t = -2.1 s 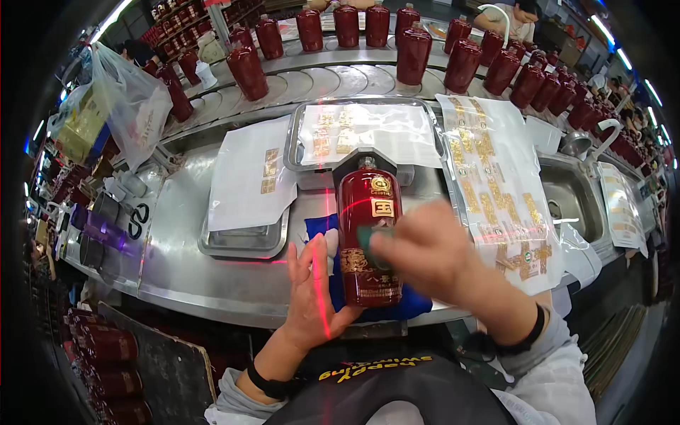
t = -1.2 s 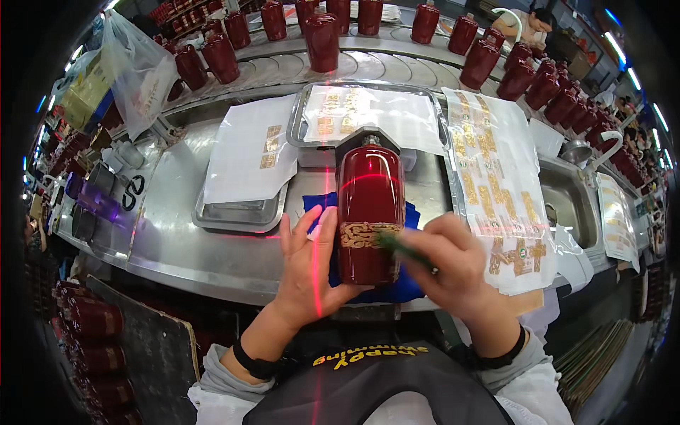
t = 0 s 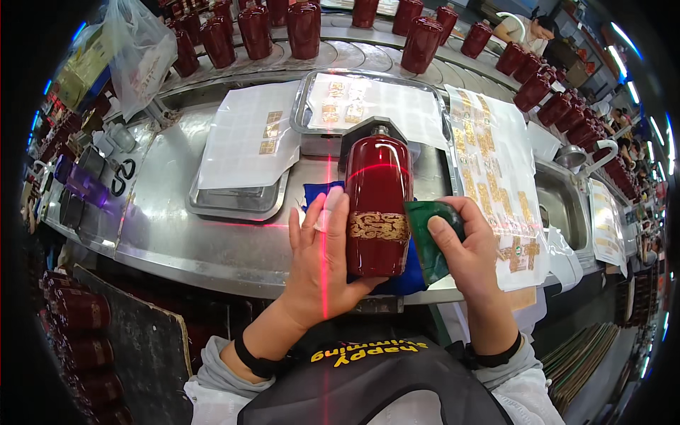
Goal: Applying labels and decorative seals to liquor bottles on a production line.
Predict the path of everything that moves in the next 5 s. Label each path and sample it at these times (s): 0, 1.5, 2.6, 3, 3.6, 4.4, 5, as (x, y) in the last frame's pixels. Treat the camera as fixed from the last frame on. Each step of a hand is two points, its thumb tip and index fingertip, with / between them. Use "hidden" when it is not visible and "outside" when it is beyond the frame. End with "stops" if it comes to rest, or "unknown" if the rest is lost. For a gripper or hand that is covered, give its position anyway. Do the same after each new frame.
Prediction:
dark red liquor bottle: (378, 204) (377, 202) (375, 202) (368, 203) (354, 202) (337, 199) (374, 205)
green squeegee card: (431, 238) (404, 286) (415, 244) (407, 241) hidden hidden hidden
thin gold decal strip: hidden hidden hidden hidden hidden (555, 260) (514, 269)
left hand: (382, 281)/(342, 199) (369, 254)/(341, 194) (379, 280)/(343, 200) (366, 277)/(326, 204) (353, 267)/(304, 195) (333, 262)/(293, 201) (352, 271)/(319, 205)
right hand: (430, 220)/(435, 206) (413, 300)/(414, 284) (415, 227)/(416, 226) (407, 224)/(408, 224) (562, 257)/(558, 241) (558, 276)/(557, 267) (552, 263)/(553, 263)

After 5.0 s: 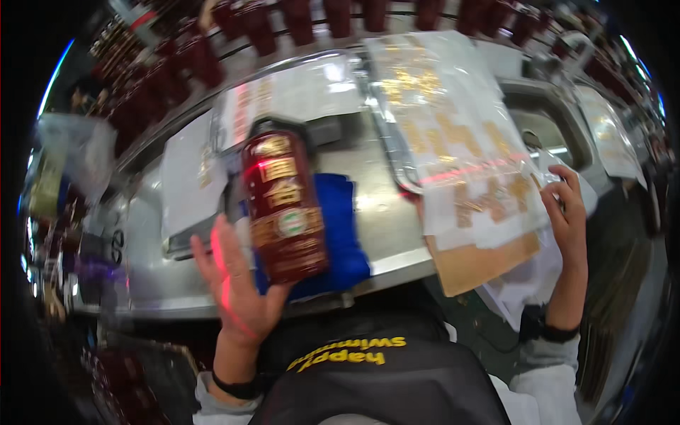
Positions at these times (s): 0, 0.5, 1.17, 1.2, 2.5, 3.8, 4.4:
dark red liquor bottle: (285, 204) (263, 213) (284, 201) stops
thin gold decal strip: (491, 220) (300, 289) (300, 269) (301, 269) (309, 267) stops
left hand: (288, 274)/(226, 228) (269, 301)/(262, 243) (275, 265)/(271, 262) (273, 264)/(271, 259) (288, 266)/(260, 238) (288, 266)/(260, 233) (290, 293)/(281, 293)
right hand: (547, 197)/(548, 196) (341, 289)/(327, 286) (323, 268)/(332, 258) (323, 268)/(332, 257) (330, 261)/(340, 252) (330, 266)/(344, 260) (329, 262)/(343, 251)

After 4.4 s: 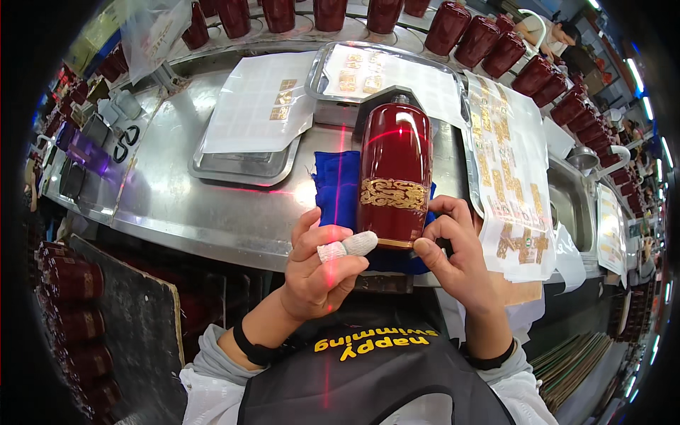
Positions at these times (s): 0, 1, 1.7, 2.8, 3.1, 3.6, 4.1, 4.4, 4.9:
thin gold decal strip: (394, 243) (414, 244) (415, 248) (408, 245) (405, 244) (403, 244) (403, 245) (402, 245) (407, 245)
left hand: (361, 264)/(362, 261) (372, 270)/(389, 271) (367, 266)/(383, 269) (364, 262)/(373, 267) stops
right hand: (416, 245)/(428, 241) (432, 257)/(438, 251) (441, 264)/(445, 256) (440, 258)/(444, 249) (437, 258)/(442, 249) (434, 255)/(438, 248) (433, 253)/(437, 247) (434, 253)/(441, 251) (444, 256)/(448, 250)

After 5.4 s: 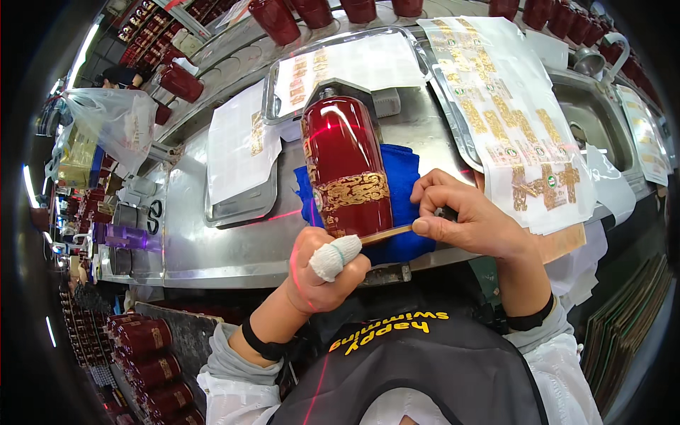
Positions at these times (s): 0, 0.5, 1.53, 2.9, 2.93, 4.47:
green squeegee card: (447, 214) (445, 214) (442, 214) (430, 218) (430, 218) (420, 252)
left hand: (353, 268)/(360, 266) (355, 266)/(363, 262) (361, 262)/(372, 261) (355, 268)/(364, 263) (356, 267)/(367, 263) (363, 235)/(337, 209)
right hand: (418, 232)/(427, 225) (414, 234)/(425, 226) (411, 233)/(422, 224) (401, 233)/(413, 225) (401, 233)/(413, 225) (417, 241)/(406, 223)

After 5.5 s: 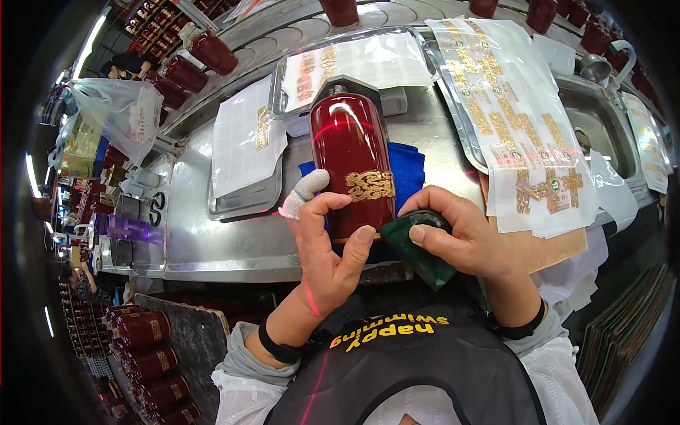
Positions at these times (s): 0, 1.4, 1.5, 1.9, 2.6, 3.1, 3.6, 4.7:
green squeegee card: hidden hidden hidden (422, 246) (434, 237) (396, 228) (404, 227) (409, 228)
thin gold decal strip: (375, 236) (344, 241) (372, 235) (362, 237) hidden hidden (356, 235) (359, 236)
left hand: (372, 229)/(343, 198) (374, 227)/(342, 195) (369, 227)/(339, 194) (355, 245)/(335, 222) (369, 257)/(382, 255) (365, 235)/(353, 191) (371, 237)/(334, 188) (372, 241)/(325, 182)

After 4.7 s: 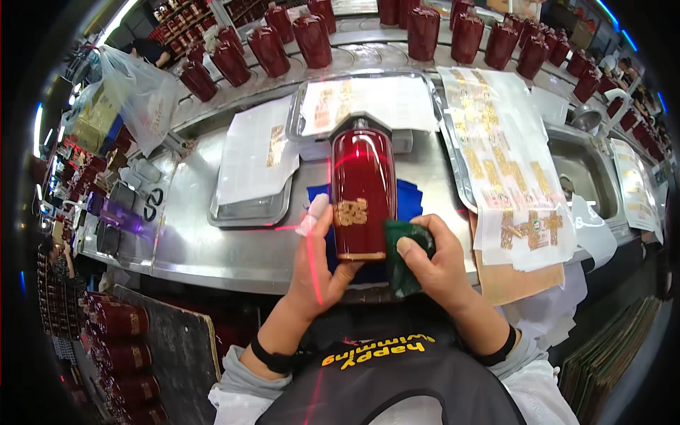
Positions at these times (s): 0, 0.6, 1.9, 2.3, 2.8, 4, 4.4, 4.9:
green squeegee card: (406, 253) (409, 245) (488, 218) (480, 208) (459, 187) hidden hidden hidden
thin gold decal strip: (361, 256) (378, 256) (372, 262) stops
square gold seal decal: (274, 158) (274, 158) (226, 166) (247, 135) (408, 194) hidden (371, 178) (368, 175)
left hand: (372, 263)/(337, 204) (382, 258)/(359, 196) (225, 169)/(217, 172) (242, 134)/(246, 137) (383, 203)/(388, 199) (360, 277)/(328, 187) (375, 267)/(326, 188) (364, 170)/(341, 141)
right hand: (400, 243)/(407, 233) (409, 238)/(412, 220) (498, 206)/(493, 180) (482, 200)/(471, 172) (432, 192)/(435, 188) (492, 131)/(495, 131) (386, 177)/(392, 171) (381, 171)/(390, 164)

